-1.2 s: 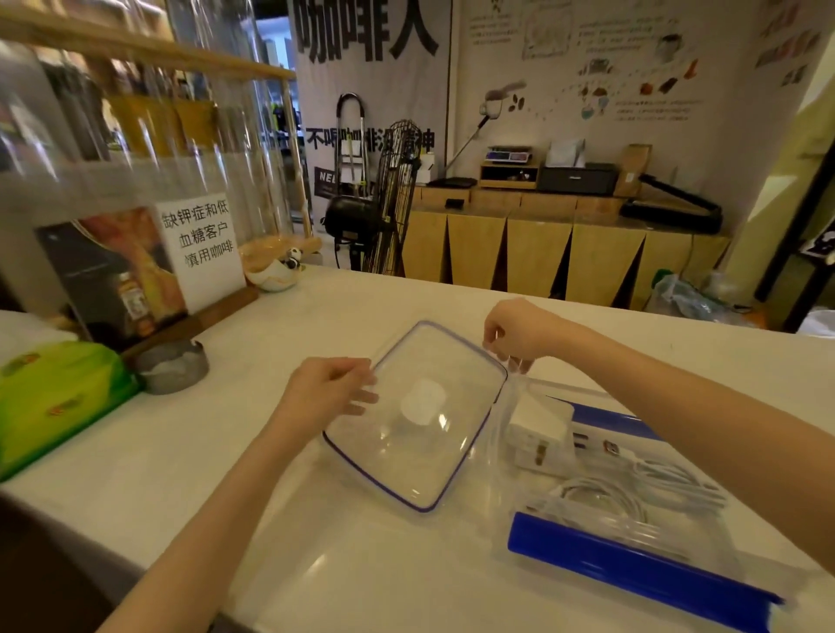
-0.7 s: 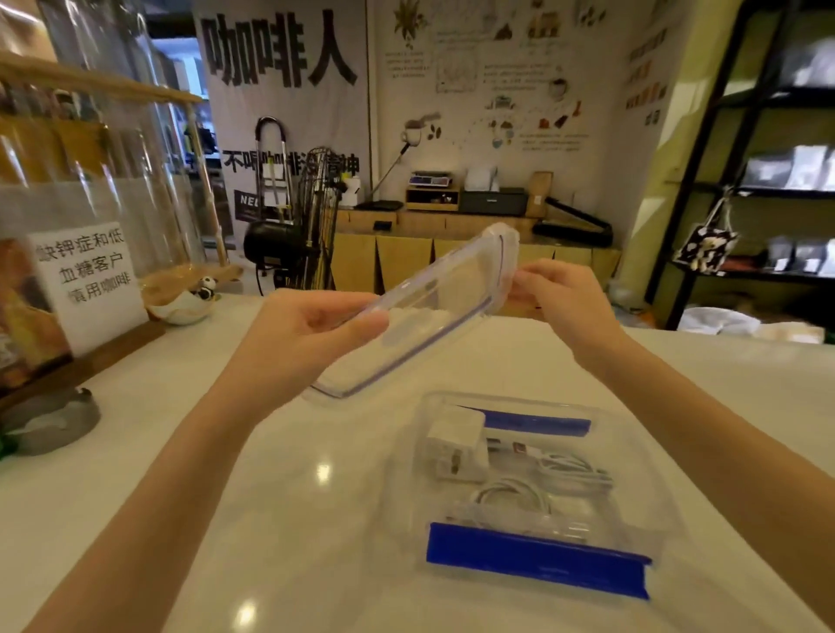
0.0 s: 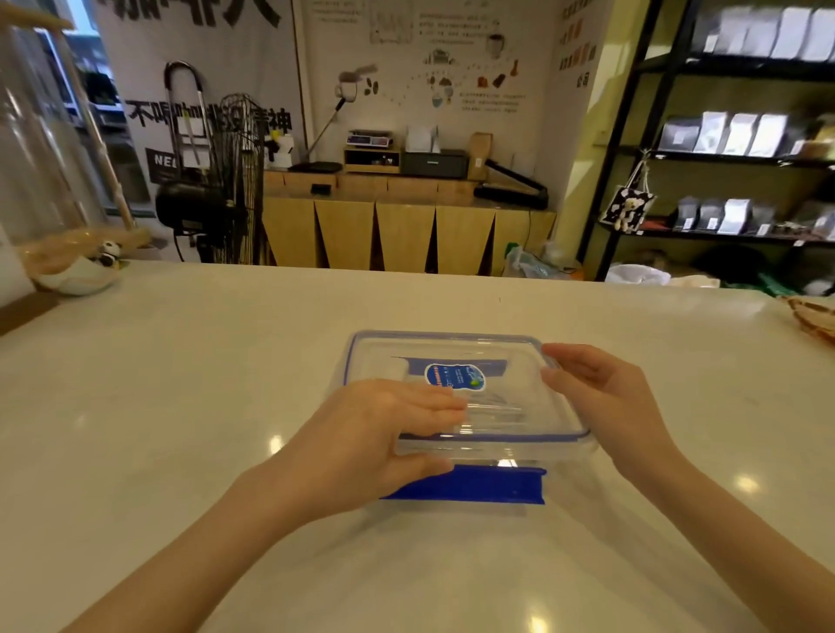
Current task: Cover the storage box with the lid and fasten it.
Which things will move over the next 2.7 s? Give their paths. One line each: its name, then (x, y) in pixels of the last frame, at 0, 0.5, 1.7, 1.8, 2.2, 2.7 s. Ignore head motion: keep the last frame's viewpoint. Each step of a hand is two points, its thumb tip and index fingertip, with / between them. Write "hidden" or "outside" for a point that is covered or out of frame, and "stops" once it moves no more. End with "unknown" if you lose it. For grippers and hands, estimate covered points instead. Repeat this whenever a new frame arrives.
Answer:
clear storage box with blue latches: (459, 437) (459, 437) (445, 418) (444, 417) (447, 418) (451, 431)
left hand: (461, 464)/(479, 402) (432, 463)/(457, 402) (426, 447)/(441, 407) (425, 442)/(441, 409) (438, 417)/(451, 397) (413, 338)/(396, 345)
right hand: (544, 365)/(542, 340) (532, 358)/(530, 337) (487, 442)/(466, 408) (488, 440)/(467, 406) (481, 401)/(462, 399) (468, 331)/(463, 343)

